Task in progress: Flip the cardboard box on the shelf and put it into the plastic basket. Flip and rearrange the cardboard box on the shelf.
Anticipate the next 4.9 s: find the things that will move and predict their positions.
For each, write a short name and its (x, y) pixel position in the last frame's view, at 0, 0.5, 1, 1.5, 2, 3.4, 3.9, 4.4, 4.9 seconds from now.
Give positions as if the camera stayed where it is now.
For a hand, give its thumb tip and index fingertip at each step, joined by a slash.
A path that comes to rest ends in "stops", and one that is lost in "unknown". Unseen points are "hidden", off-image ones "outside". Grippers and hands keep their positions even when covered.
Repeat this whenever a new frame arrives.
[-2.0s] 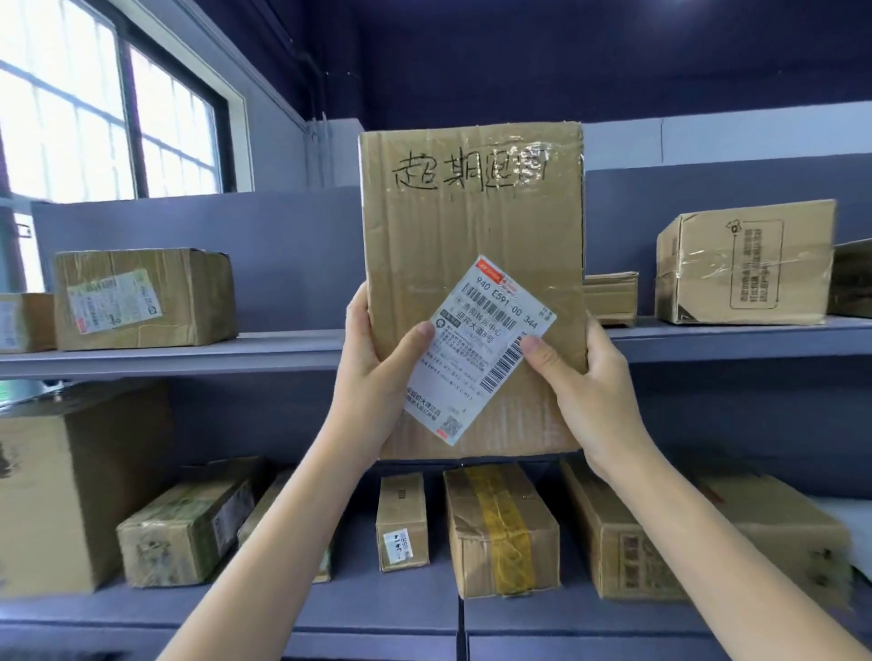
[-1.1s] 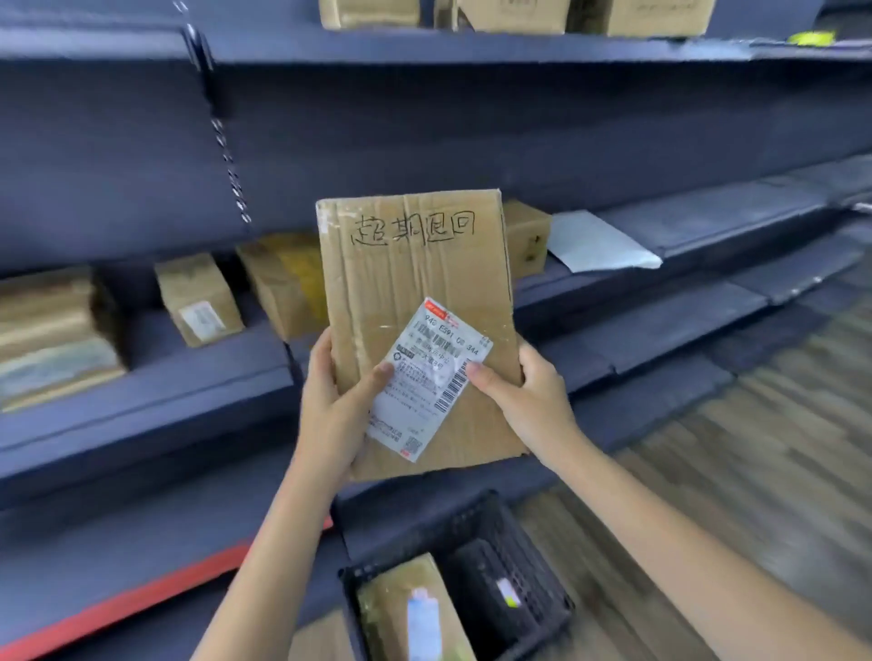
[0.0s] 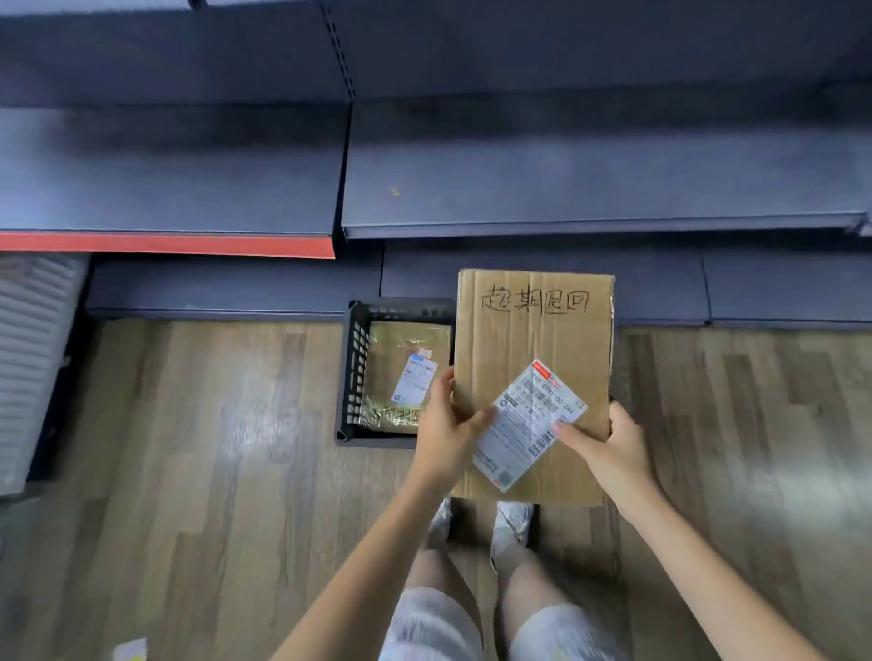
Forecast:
cardboard box with handwriting and diagonal label: (533, 386) (501, 369) (495, 368) (487, 370) (487, 376) (490, 375) (490, 375) hidden hidden
left hand: (498, 409)/(466, 373) (475, 391)/(463, 374) (474, 383)/(464, 373) (464, 389)/(463, 382) (465, 401)/(464, 391) (468, 327)/(449, 280) (409, 185)/(393, 58) unknown
right hand: (551, 427)/(568, 407) (515, 407)/(525, 391) (506, 395)/(518, 386) (503, 397)/(523, 383) (505, 404)/(520, 383) (498, 343)/(511, 304) (598, 131)/outside unknown

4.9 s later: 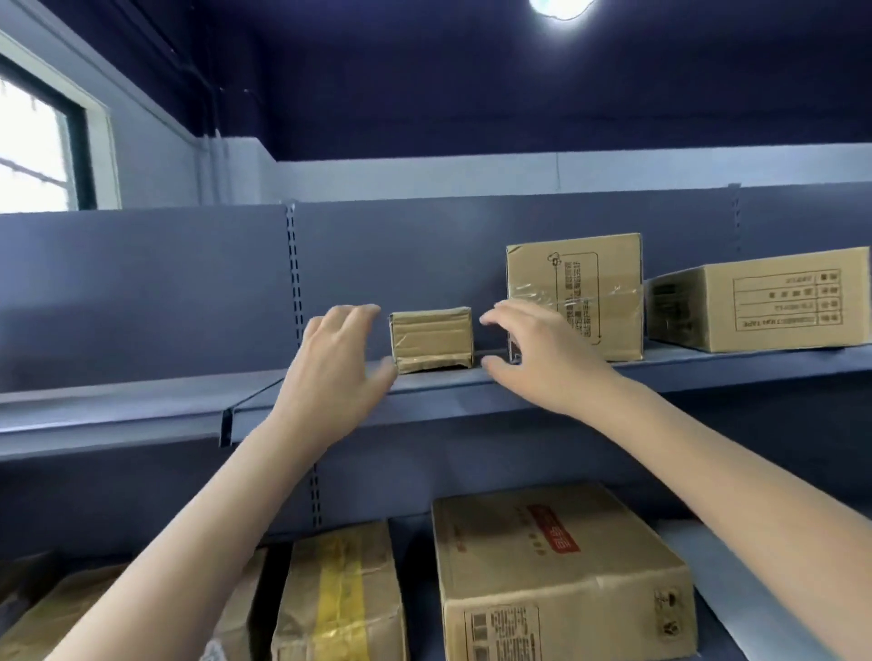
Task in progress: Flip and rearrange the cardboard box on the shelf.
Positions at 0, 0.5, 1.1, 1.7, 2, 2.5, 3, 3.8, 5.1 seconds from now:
small cardboard box with white and blue label: (432, 339) (425, 343) (412, 307) (367, 281) (355, 316) (354, 346) (364, 345) (356, 342) (356, 342)
dented cardboard box with red lettering: (576, 297) (576, 297) (576, 297) (576, 297) (576, 297) (576, 297) (576, 297) (576, 297) (595, 236)
left hand: (386, 354)/(376, 307) (390, 354)/(385, 348) (370, 318)/(389, 271) (337, 335)/(302, 273) (301, 341)/(288, 306) (301, 357)/(267, 292) (323, 358)/(330, 302) (329, 334)/(316, 275) (576, 202)/(581, 142)
right hand: (484, 353)/(478, 318) (435, 353)/(449, 305) (400, 361)/(442, 280) (414, 299)/(399, 303) (402, 328)/(399, 288) (418, 323)/(422, 268) (407, 343)/(388, 298) (535, 327)/(527, 287) (624, 269)/(682, 176)

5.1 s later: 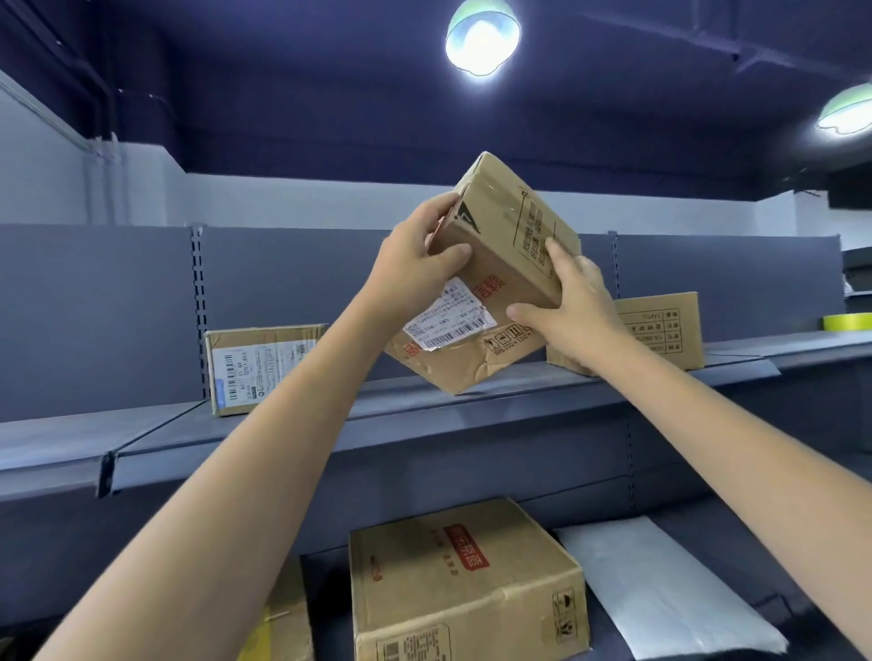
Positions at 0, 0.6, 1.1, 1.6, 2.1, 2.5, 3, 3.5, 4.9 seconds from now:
dented cardboard box with red lettering: (484, 275) (463, 306) (458, 319) (444, 327) (436, 337) stops
BoBo cardboard box with handwriting: (640, 334) (640, 334) (640, 334) (640, 334) (640, 334) (640, 334) (640, 334) (640, 321) (676, 316)
left hand: (461, 248)/(466, 198) (389, 363)/(342, 335) (386, 361)/(376, 342) (380, 370)/(358, 320) (393, 367)/(396, 291) (388, 366)/(399, 318) (549, 343)/(533, 301) (611, 347)/(599, 347) (604, 353)/(565, 339)
right hand: (505, 305)/(550, 229) (529, 346)/(528, 333) (541, 345)/(532, 328) (519, 361)/(533, 305) (494, 372)/(483, 320) (492, 369)/(481, 336) (649, 312)/(631, 302) (687, 351)/(686, 312) (757, 330)/(765, 309)

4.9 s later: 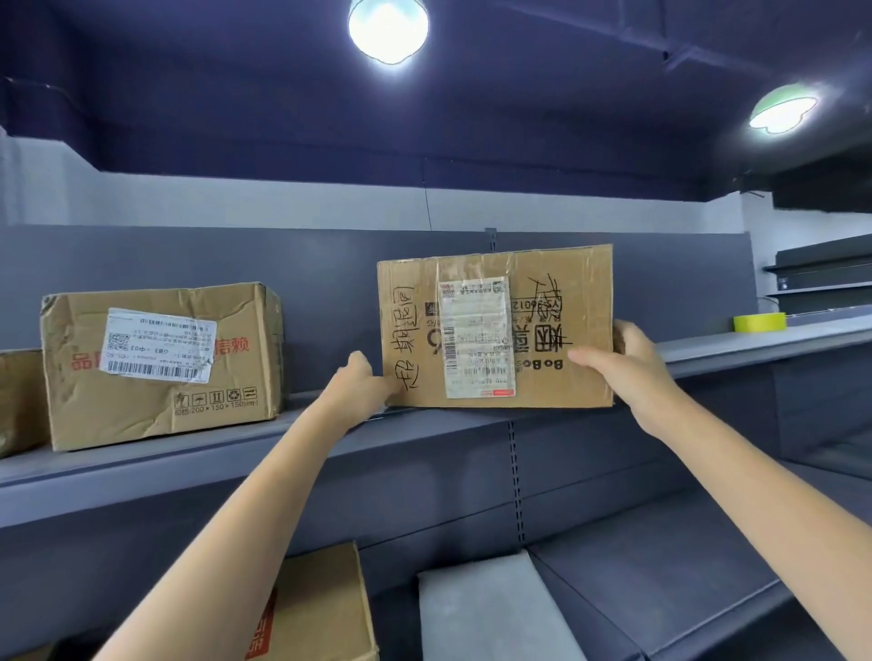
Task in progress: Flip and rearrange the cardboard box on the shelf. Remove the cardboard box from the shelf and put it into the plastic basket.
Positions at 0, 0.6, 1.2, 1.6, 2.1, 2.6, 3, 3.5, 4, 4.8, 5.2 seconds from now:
BoBo cardboard box with handwriting: (496, 327) (520, 305) (297, 417) outside outside outside outside outside outside outside outside
left hand: (397, 376)/(365, 358) (388, 290)/(384, 260) (237, 504)/(177, 403) outside unknown
right hand: (567, 344)/(587, 318) (625, 363)/(579, 332) (401, 608)/(368, 483) outside outside outside outside outside outside outside outside

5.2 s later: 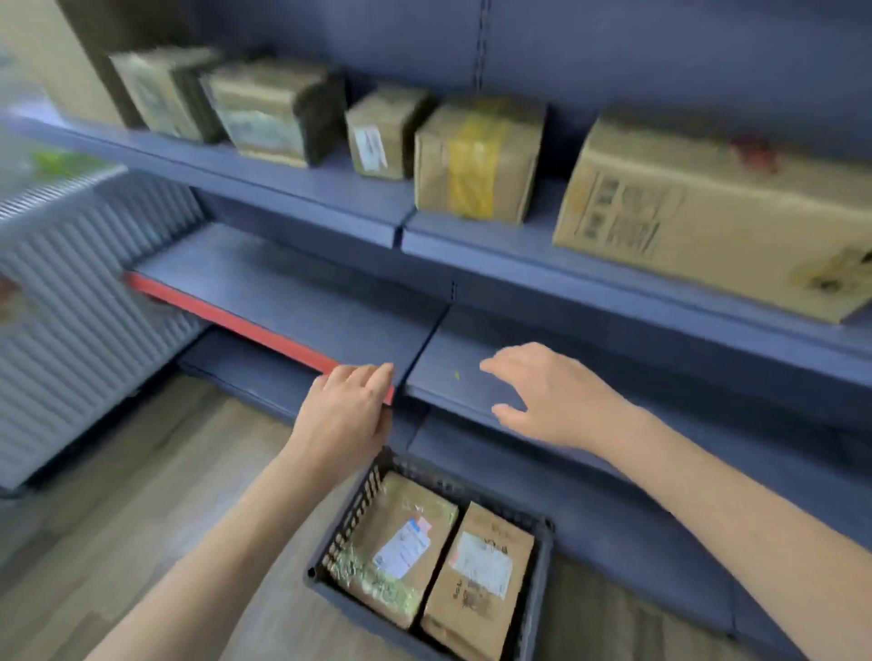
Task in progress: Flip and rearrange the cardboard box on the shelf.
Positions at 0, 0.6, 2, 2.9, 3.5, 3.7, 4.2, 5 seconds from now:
large PICO cardboard box: (79, 57) (79, 57) (79, 57) (79, 57) (91, 28) (90, 24) (101, 17) (56, 57)
left hand: (382, 414)/(380, 387) outside outside outside (42, 61)/(54, 59) (11, 44)/(67, 75) (18, 47)/(70, 69) outside
right hand: (492, 398)/(480, 358) (137, 178)/(95, 67) outside outside outside outside outside (65, 91)/(74, 63)

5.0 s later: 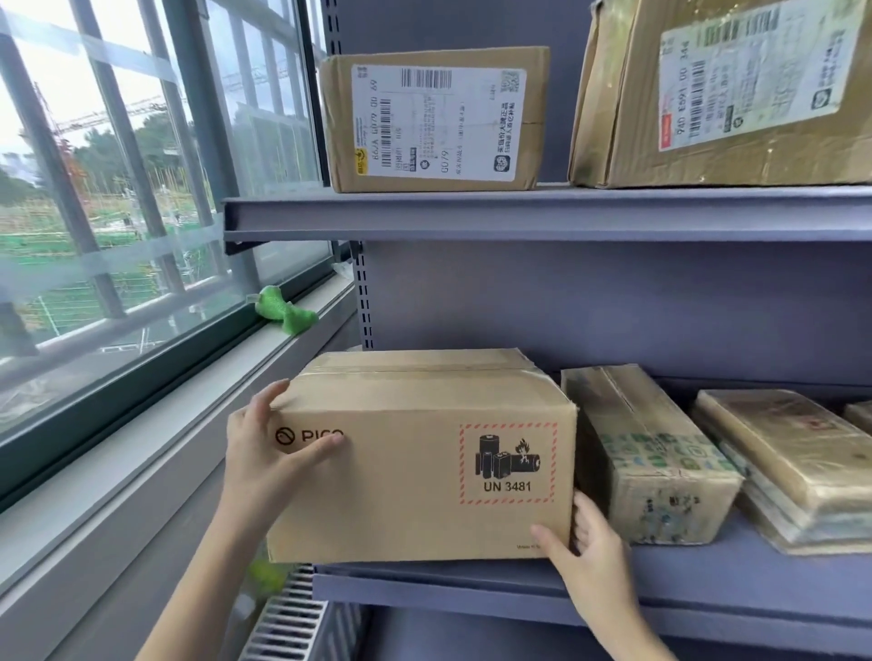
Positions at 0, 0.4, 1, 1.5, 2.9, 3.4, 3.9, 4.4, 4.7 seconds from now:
large PICO cardboard box: (422, 457) (427, 462) (428, 464) (434, 467) (445, 450) (425, 447) (431, 448) (404, 434) (404, 461)
left hand: (343, 437)/(296, 377) (351, 481)/(284, 427) (285, 459)/(311, 461) (315, 449)/(322, 435) (313, 355)/(315, 336) (354, 401)/(333, 396) (407, 369)/(405, 355) (324, 370)/(346, 360) (278, 422)/(311, 402)
right hand: (533, 535)/(546, 488) (527, 518)/(543, 500) (525, 468)/(563, 406) (531, 430)/(535, 431) (435, 481)/(496, 383) (500, 417)/(505, 409) (490, 533)/(492, 599) (532, 506)/(515, 532) (554, 455)/(543, 439)

